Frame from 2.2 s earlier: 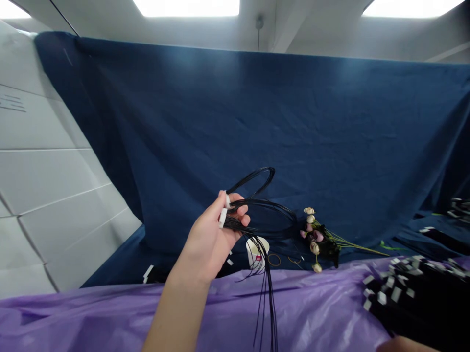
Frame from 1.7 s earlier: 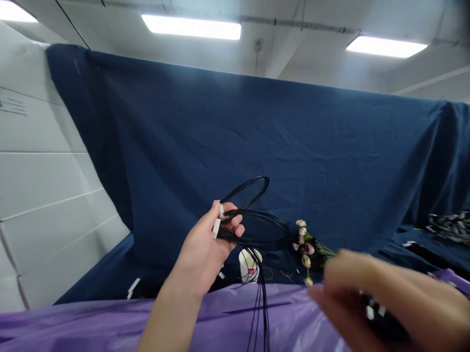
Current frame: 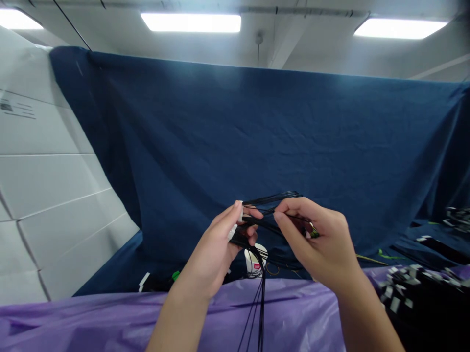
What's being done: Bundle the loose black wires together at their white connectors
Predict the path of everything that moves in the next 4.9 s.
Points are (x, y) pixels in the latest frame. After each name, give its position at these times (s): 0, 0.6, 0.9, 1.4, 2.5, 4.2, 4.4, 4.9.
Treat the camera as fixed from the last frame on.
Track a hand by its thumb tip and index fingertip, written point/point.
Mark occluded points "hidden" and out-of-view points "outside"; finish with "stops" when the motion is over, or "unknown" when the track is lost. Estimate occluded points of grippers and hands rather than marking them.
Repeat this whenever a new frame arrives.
right hand: (280, 216)/(277, 222) (283, 218)/(279, 222) (281, 217)/(277, 221) (283, 218)/(279, 224) (285, 218)/(283, 236) (275, 218)/(267, 222) (274, 218)/(265, 220) (283, 212)/(286, 202)

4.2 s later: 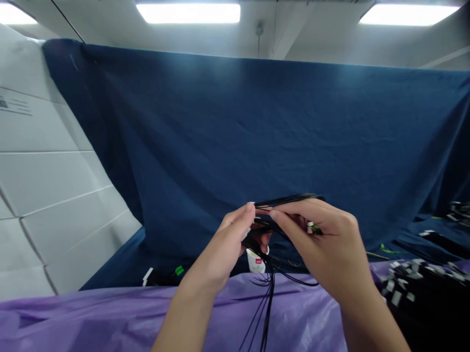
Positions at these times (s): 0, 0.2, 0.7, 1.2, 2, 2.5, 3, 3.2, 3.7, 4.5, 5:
black wire bundle with white connectors: (267, 227) (267, 227) (267, 221) (264, 220) (264, 218) (269, 219) (261, 219) (261, 219) (265, 221) (269, 224) (270, 224)
right hand: (277, 214)/(269, 217) (277, 214)/(267, 216) (286, 208)/(288, 197) (263, 225)/(261, 232) (265, 222)/(266, 230) (274, 207)/(281, 209) (341, 182)/(324, 190) (347, 175)/(327, 172) (303, 206)/(306, 207) (294, 210)/(295, 218) (296, 214)/(296, 219)

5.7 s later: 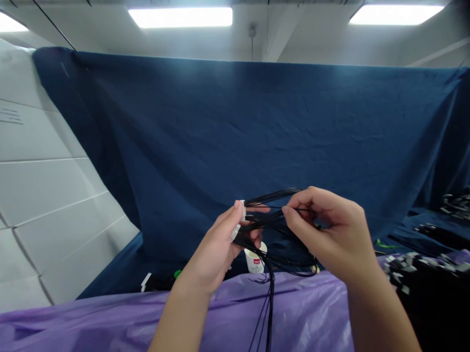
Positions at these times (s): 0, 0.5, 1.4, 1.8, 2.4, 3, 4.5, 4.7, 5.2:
black wire bundle with white connectors: (265, 225) (268, 229) (261, 218) (256, 223) (256, 238) (252, 239) (252, 236) (255, 237) (255, 240)
left hand: (245, 199)/(266, 208) (256, 203)/(271, 221) (236, 194)/(254, 205) (234, 195)/(250, 206) (231, 205)/(251, 217) (229, 207)/(247, 220) (224, 209)/(244, 226) (225, 209)/(246, 227) (230, 210)/(249, 229)
right hand: (289, 213)/(290, 218) (274, 213)/(268, 216) (272, 223)/(287, 223) (254, 233)/(258, 246) (250, 243)/(249, 250) (250, 241)/(243, 246) (312, 200)/(297, 193) (309, 191)/(299, 188) (358, 184)/(344, 185)

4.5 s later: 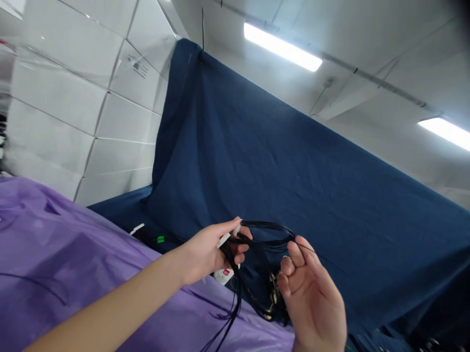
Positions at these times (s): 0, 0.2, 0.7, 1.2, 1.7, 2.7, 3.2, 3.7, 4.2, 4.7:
black wire bundle with white connectors: (251, 248) (251, 250) (252, 253) (250, 251) (250, 252) (252, 257) (252, 258) (249, 261) (248, 261) (249, 250)
left hand: (242, 217)/(248, 237) (242, 218)/(249, 240) (246, 221)/(250, 242) (243, 217)/(251, 240) (245, 218)/(252, 242) (253, 224)/(256, 248) (252, 229)/(258, 254) (255, 231)/(256, 256) (254, 232)/(255, 259) (244, 216)/(250, 238)
right hand: (308, 253)/(298, 240) (308, 244)/(301, 238) (346, 262)/(335, 257) (280, 263)/(283, 280) (273, 263)/(276, 279) (280, 266)/(283, 288) (276, 254)/(272, 254) (262, 255)/(259, 256) (263, 254)/(260, 256) unknown

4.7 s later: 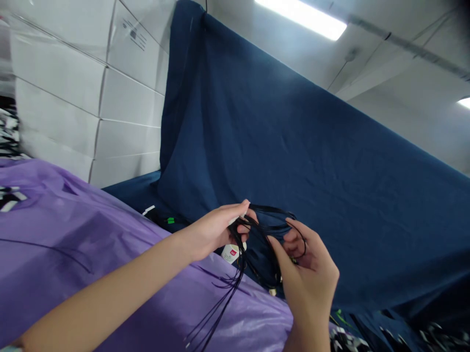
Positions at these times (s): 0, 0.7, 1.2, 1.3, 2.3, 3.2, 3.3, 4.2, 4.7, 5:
black wire bundle with white connectors: (256, 233) (260, 226) (262, 223) (262, 220) (263, 231) (264, 238) (265, 238) (263, 229) (262, 229) (260, 231)
left hand: (251, 199)/(257, 221) (252, 197)/(256, 215) (246, 196)/(255, 212) (244, 193)/(255, 209) (244, 194)/(262, 217) (251, 200)/(267, 227) (252, 200)/(269, 226) (249, 195)/(259, 213) (254, 198)/(261, 217) (252, 199)/(259, 218)

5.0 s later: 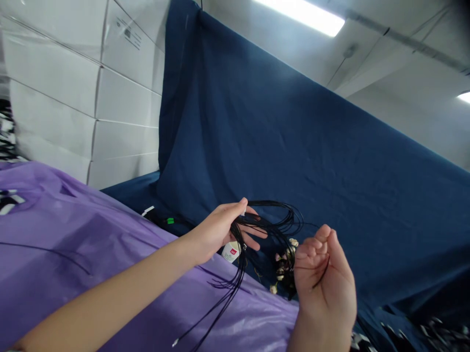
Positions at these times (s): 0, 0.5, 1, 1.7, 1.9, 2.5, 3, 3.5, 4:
black wire bundle with white connectors: (258, 230) (259, 233) (256, 232) (255, 232) (256, 233) (256, 237) (256, 236) (256, 237) (256, 241)
left hand: (250, 197)/(258, 217) (251, 200)/(260, 222) (252, 199)/(259, 223) (252, 198)/(259, 220) (254, 201)/(262, 223) (256, 205)/(263, 228) (256, 204)/(262, 228) (257, 205)/(261, 230) (258, 208)/(261, 232)
right hand: (329, 234)/(328, 234) (346, 252)/(350, 228) (389, 255)/(379, 271) unknown

